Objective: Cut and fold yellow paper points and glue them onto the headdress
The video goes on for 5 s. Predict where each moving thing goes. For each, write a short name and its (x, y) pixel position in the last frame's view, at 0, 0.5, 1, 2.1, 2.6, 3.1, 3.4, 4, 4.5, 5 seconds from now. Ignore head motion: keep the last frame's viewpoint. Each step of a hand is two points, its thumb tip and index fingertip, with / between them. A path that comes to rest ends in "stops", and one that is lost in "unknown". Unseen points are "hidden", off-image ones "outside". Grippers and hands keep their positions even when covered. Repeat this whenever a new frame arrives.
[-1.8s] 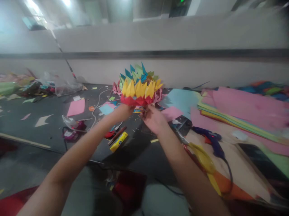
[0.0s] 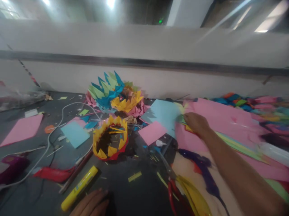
pale yellow paper sheet: (182, 110) (188, 112) (187, 116) (216, 110) (241, 122) outside outside outside outside outside
right hand: (185, 117)/(185, 120) (190, 112)/(193, 113) (188, 117)/(191, 115) (232, 87)/(236, 87) outside unknown

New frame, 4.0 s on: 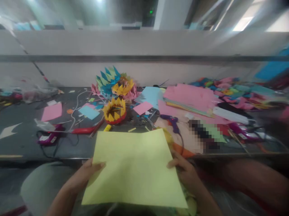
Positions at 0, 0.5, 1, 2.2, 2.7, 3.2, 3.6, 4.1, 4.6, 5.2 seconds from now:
pale yellow paper sheet: (135, 168) (131, 148) (128, 154) (131, 160) (128, 164) (127, 162) (127, 161) (131, 156) (124, 161) (124, 157)
left hand: (106, 164)/(108, 161) (89, 161)/(103, 158) (100, 156)/(100, 151) (104, 153)/(107, 149) (105, 143)/(109, 140) (111, 138)/(113, 134) (111, 138)/(114, 134) (123, 153)/(122, 142) (120, 152)/(111, 160) (111, 160)/(109, 162)
right hand: (165, 167)/(167, 168) (165, 148)/(165, 145) (156, 152)/(159, 146) (164, 148)/(152, 140) (148, 150)/(142, 137) unknown

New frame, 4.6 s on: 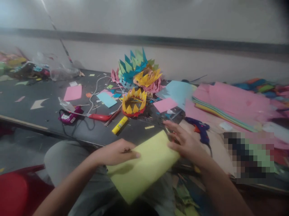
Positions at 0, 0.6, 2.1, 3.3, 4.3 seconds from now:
pale yellow paper sheet: (144, 165) (142, 160) (150, 150) (135, 134) (136, 132)
yellow glue stick: (120, 125) (120, 125) (120, 125) (115, 116) (116, 116)
left hand: (140, 154)/(128, 159) (127, 159)/(124, 158) (125, 141)/(121, 141) (116, 124)/(116, 126) (134, 145)/(129, 128)
right hand: (167, 142)/(165, 126) (158, 137)/(158, 141) (169, 135)/(169, 137) (149, 121)/(149, 122) (135, 152)/(133, 147)

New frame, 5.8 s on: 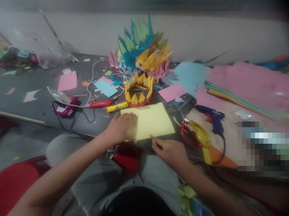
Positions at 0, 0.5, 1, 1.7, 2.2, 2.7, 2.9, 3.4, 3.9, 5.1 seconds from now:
pale yellow paper sheet: (147, 122) (146, 125) (143, 137) (144, 145) (144, 148) (141, 147) (144, 147) (149, 138) (149, 137) (153, 135)
left hand: (136, 140)/(136, 116) (124, 148)/(130, 121) (147, 132)/(144, 116) (141, 131)/(136, 122) (138, 133)/(138, 122) (137, 133)/(139, 127) (138, 132)/(141, 124) (140, 129)/(140, 129) (140, 129)/(141, 129) (130, 124)/(131, 122)
right hand: (156, 141)/(152, 136) (155, 145)/(150, 139) (167, 133)/(163, 133) (161, 126)/(162, 120) (156, 124)/(158, 117) (154, 124)/(155, 116) (155, 122)/(156, 117) (162, 120)/(160, 119) (163, 121)/(161, 121) (172, 117)/(173, 118)

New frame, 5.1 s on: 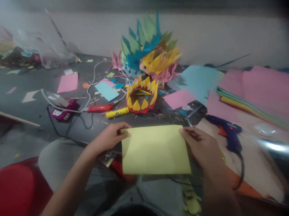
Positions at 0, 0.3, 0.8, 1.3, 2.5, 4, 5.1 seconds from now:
pale yellow paper sheet: (155, 149) (148, 134) (147, 131) (148, 130) (146, 131) (149, 154) (142, 146)
left hand: (130, 134)/(131, 131) (127, 120)/(133, 118) (139, 129)/(139, 123) (141, 146)/(140, 124) (133, 151)/(138, 122) (139, 149)/(144, 147) (155, 135)/(158, 126)
right hand: (179, 130)/(180, 130) (167, 116)/(167, 118) (166, 115)/(166, 115) (144, 154)/(142, 147) (151, 153)/(148, 148) (178, 163)/(170, 165) (162, 138)/(160, 137)

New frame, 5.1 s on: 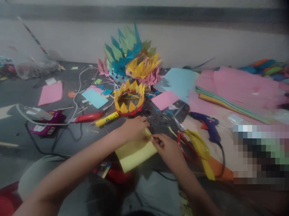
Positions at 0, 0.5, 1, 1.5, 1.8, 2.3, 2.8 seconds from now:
pale yellow paper sheet: (135, 150) (134, 152) (137, 158) (135, 160) (136, 158) (139, 151) (137, 142)
left hand: (146, 138)/(148, 128) (143, 138)/(141, 136) (141, 136)/(140, 140) (138, 139)/(136, 146) (134, 139)/(130, 148) (128, 131)/(125, 136) (129, 127)/(132, 125)
right hand: (152, 139)/(151, 139) (156, 151)/(157, 152) (159, 147)/(156, 142) (161, 149)/(158, 144) (162, 149)/(158, 144) (148, 128)/(146, 129) (139, 120)/(140, 119)

